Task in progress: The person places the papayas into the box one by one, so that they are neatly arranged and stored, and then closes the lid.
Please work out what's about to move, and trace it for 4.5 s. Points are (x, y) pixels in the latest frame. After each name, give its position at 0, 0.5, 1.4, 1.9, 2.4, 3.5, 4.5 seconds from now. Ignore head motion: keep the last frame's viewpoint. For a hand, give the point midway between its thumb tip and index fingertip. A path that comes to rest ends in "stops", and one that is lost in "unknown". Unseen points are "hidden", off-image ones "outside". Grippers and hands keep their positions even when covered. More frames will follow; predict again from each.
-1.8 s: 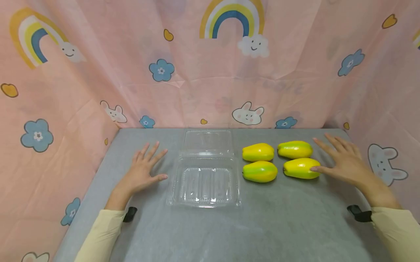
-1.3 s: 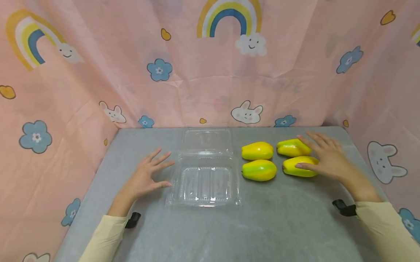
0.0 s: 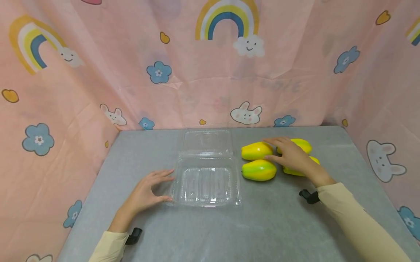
yellow-green papaya: (257, 151) (257, 151) (257, 152) (256, 149) (254, 149) (233, 150) (211, 161)
right hand: (268, 148) (265, 148) (265, 149) (265, 147) (263, 147) (243, 150) (221, 159)

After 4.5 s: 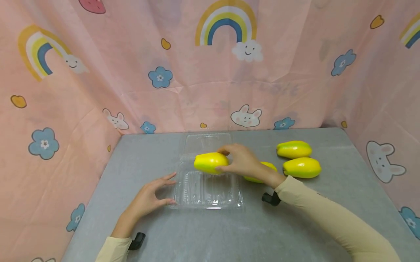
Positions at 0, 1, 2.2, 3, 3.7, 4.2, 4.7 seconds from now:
yellow-green papaya: (211, 163) (194, 165) (191, 169) stops
right hand: (222, 161) (204, 162) (201, 167) stops

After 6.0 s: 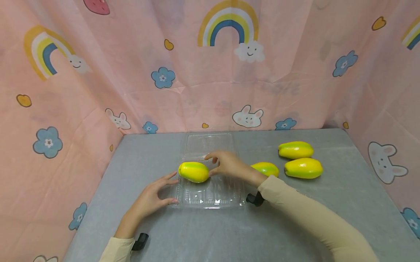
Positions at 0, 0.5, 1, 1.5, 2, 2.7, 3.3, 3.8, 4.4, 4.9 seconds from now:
yellow papaya with green stripe: (264, 170) (264, 170) (264, 170) (264, 170) (264, 170) (262, 174) (263, 172) (263, 166) (251, 160) (237, 158)
right hand: (212, 167) (238, 157) (262, 156) (271, 162) (271, 167) (271, 170) (272, 169) (271, 164) (260, 157) (247, 156)

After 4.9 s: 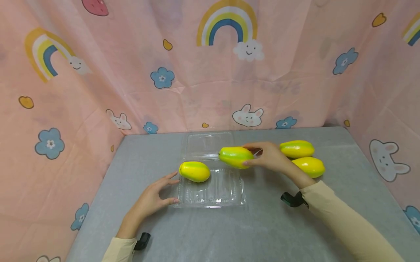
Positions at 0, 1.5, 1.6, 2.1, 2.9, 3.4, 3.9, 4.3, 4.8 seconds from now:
yellow papaya with green stripe: (237, 157) (222, 164) (222, 164) (221, 166) (221, 169) stops
right hand: (247, 155) (234, 162) (233, 162) (232, 165) (232, 168) stops

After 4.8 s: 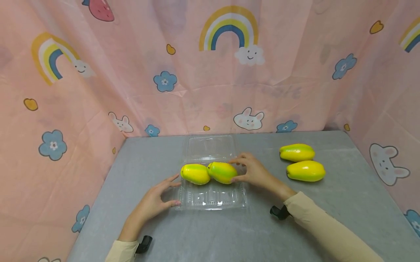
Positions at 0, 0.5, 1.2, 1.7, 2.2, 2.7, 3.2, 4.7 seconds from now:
right hand: (235, 171) (249, 167) (291, 158) (312, 162) (316, 165) (316, 167) (316, 168) (309, 173)

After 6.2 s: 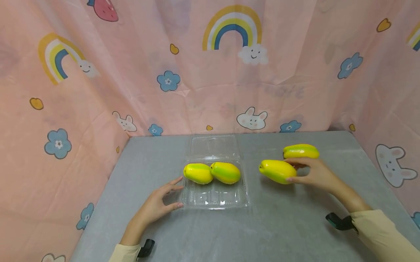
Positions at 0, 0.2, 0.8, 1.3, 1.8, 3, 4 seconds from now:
yellow-green papaya: (278, 172) (275, 172) (259, 170) (248, 172) (237, 174) (215, 181) (204, 190)
right hand: (290, 170) (285, 170) (271, 169) (258, 170) (247, 172) (227, 179) (215, 187)

